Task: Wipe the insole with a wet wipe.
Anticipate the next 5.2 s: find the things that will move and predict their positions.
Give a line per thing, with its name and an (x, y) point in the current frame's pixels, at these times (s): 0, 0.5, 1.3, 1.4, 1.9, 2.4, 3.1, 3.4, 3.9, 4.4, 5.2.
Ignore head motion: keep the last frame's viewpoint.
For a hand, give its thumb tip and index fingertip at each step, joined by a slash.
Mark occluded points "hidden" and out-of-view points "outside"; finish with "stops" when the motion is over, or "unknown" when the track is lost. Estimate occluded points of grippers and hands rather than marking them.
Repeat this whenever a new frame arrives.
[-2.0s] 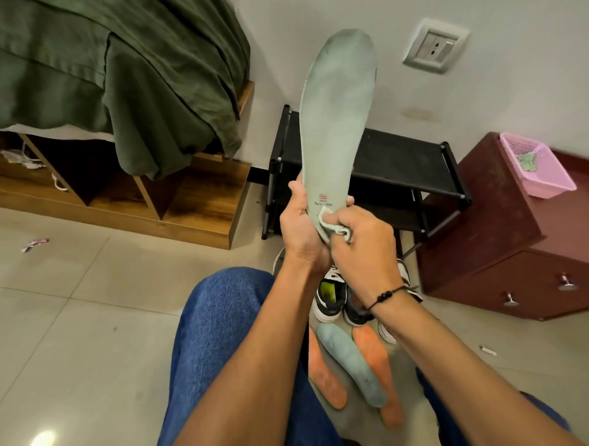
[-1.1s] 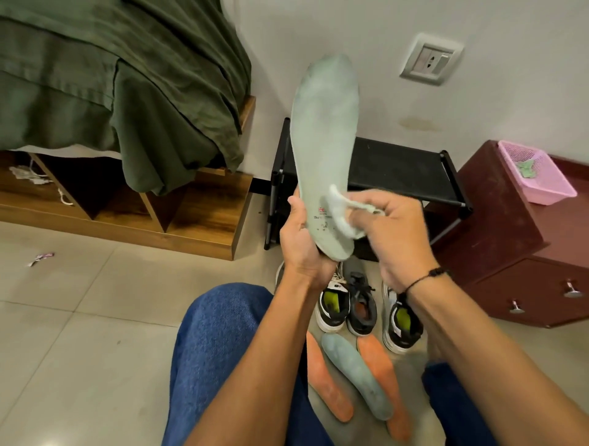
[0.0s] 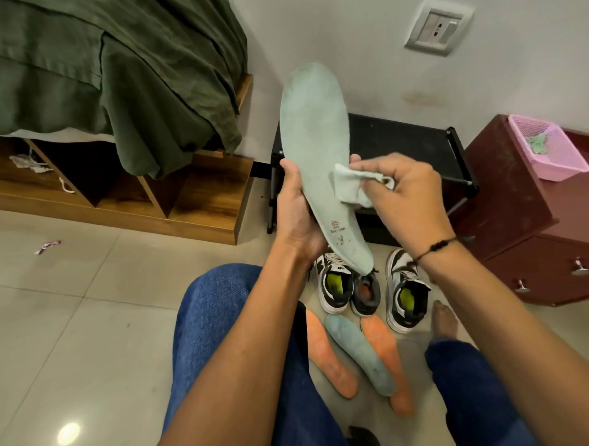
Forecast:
pale green insole: (321, 167) (325, 172) (327, 188) (319, 195) (315, 186) (336, 205) (336, 220) (341, 227) (341, 234) (333, 245) (347, 243)
crumpled wet wipe: (354, 184) (328, 204) (330, 228) (333, 235) (318, 199) (342, 158) (329, 227) (343, 153) (338, 163) (307, 193) (342, 140)
left hand: (284, 162)/(340, 154) (295, 164)/(352, 161) (285, 157)/(340, 155) (271, 158)/(331, 154) (294, 177)/(334, 163) (312, 177)/(342, 161) (286, 150)/(347, 158) (301, 165)/(340, 162) (297, 168)/(336, 165) (282, 164)/(343, 168) (312, 167)/(351, 169)
right hand: (365, 175)/(348, 162) (335, 193)/(319, 187) (326, 223)/(312, 219) (329, 231)/(312, 222) (319, 203)/(303, 202) (349, 158)/(336, 155) (331, 220)/(315, 214) (352, 156)/(339, 147) (348, 161)/(333, 157) (306, 185)/(302, 189) (347, 132)/(347, 137)

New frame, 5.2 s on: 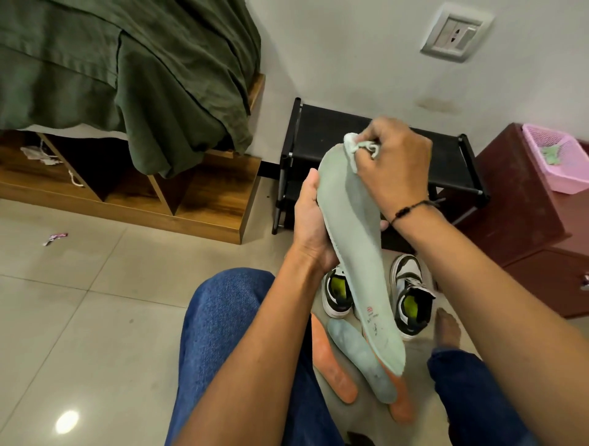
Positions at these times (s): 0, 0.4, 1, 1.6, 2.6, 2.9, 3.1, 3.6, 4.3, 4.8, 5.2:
pale green insole: (358, 253) (347, 266) (350, 256) (350, 260) (349, 257) (343, 262) (357, 255) (348, 240) (352, 232) (350, 245) (355, 242)
crumpled wet wipe: (357, 149) (326, 223) (343, 152) (359, 184) (326, 174) (321, 205) (335, 189) (352, 150) (353, 162) (332, 193) (343, 146)
left hand: (325, 174)/(365, 179) (309, 178)/(359, 179) (321, 163)/(359, 172) (327, 168)/(356, 178) (332, 165)/(352, 176) (301, 166)/(341, 164) (310, 156)/(358, 176) (318, 164)/(362, 175) (311, 162)/(362, 167) (313, 168)/(365, 179) (320, 163)/(366, 171)
right hand: (363, 141)/(362, 146) (327, 218)/(320, 225) (353, 155)/(348, 150) (362, 187)/(350, 177) (332, 176)/(321, 174) (321, 205)/(307, 206) (336, 190)/(328, 187) (361, 147)/(349, 144) (362, 161)/(356, 161) (330, 192)/(331, 196) (349, 147)/(340, 144)

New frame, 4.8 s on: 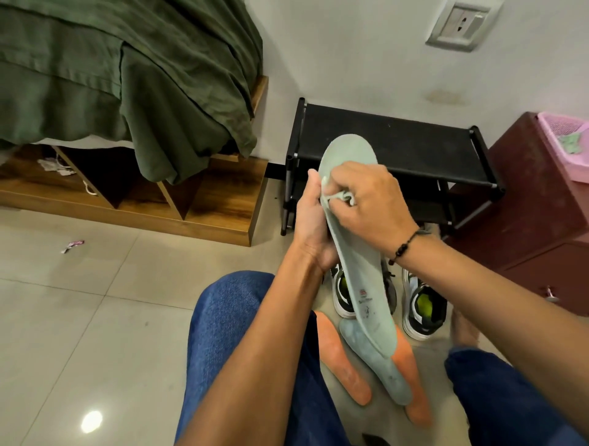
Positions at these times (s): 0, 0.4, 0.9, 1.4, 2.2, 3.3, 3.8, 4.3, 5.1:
pale green insole: (356, 246) (362, 243) (356, 236) (349, 236) (354, 210) (348, 206) (340, 200) (351, 184) (344, 168)
crumpled wet wipe: (336, 194) (346, 145) (360, 157) (335, 230) (366, 147) (371, 189) (337, 240) (374, 172) (350, 213)
left hand: (317, 169)/(370, 178) (323, 163)/(371, 170) (309, 162)/(364, 167) (306, 166)/(363, 176) (312, 167)/(374, 176) (306, 171)/(363, 175) (297, 167)/(356, 172) (318, 172)/(369, 179) (310, 171)/(367, 177)
right hand: (334, 193)/(335, 197) (352, 146)/(343, 143) (368, 158)/(357, 152) (327, 229)/(320, 227) (376, 145)/(365, 138) (372, 187)/(364, 183) (332, 239)/(327, 235) (386, 172)/(373, 164) (357, 222)/(342, 214)

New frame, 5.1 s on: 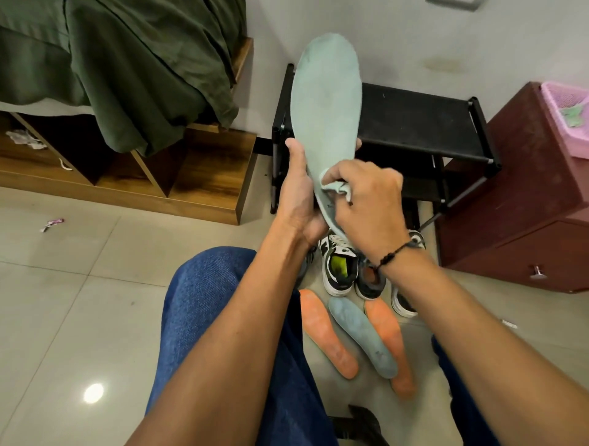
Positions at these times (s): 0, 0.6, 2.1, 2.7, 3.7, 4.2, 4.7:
pale green insole: (328, 136) (332, 162) (305, 208) (280, 305) (266, 326) stops
crumpled wet wipe: (333, 186) (335, 196) (326, 268) (306, 339) (310, 353) (322, 342) (326, 343)
orange insole with green edge: (326, 335) (326, 335) (326, 335) (326, 335) (326, 335) (319, 293) (330, 297)
left hand: (290, 139)/(353, 147) (304, 161)/(353, 171) (284, 210)/(332, 227) (279, 313)/(290, 308) (277, 334)/(272, 333) (312, 336)/(313, 339) (315, 340)/(319, 339)
right hand: (341, 195)/(324, 186) (339, 196)/(326, 188) (321, 269)/(320, 264) (308, 345)/(304, 335) (313, 353)/(307, 350) (318, 335)/(323, 333) (324, 337)/(328, 339)

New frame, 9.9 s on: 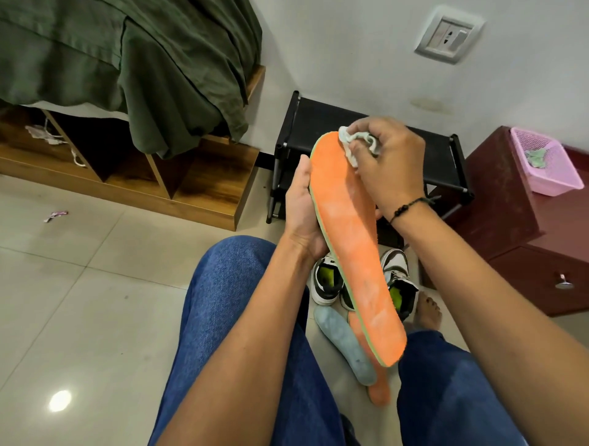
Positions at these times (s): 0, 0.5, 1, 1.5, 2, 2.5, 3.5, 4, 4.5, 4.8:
crumpled wet wipe: (355, 143) (335, 212) (339, 160) (347, 190) (322, 222) (330, 220) (326, 207) (376, 166) (338, 174) (393, 153)
orange insole with green edge: (354, 246) (344, 251) (355, 256) (350, 250) (339, 255) (344, 250) (347, 249) (353, 249) (352, 257) (353, 251)
left hand: (311, 160)/(361, 165) (311, 160)/(360, 171) (320, 163)/(359, 168) (309, 163)/(361, 172) (304, 166)/(351, 156) (307, 162)/(356, 166) (306, 163)/(358, 172) (313, 171)/(359, 184) (318, 172)/(357, 186) (312, 166)/(361, 175)
right hand: (355, 140)/(346, 132) (328, 211)/(316, 210) (343, 162)/(328, 159) (348, 190)/(343, 189) (316, 217)/(320, 223) (324, 213)/(330, 224) (325, 204)/(325, 211) (382, 161)/(384, 167) (348, 164)/(350, 178) (402, 150)/(400, 149)

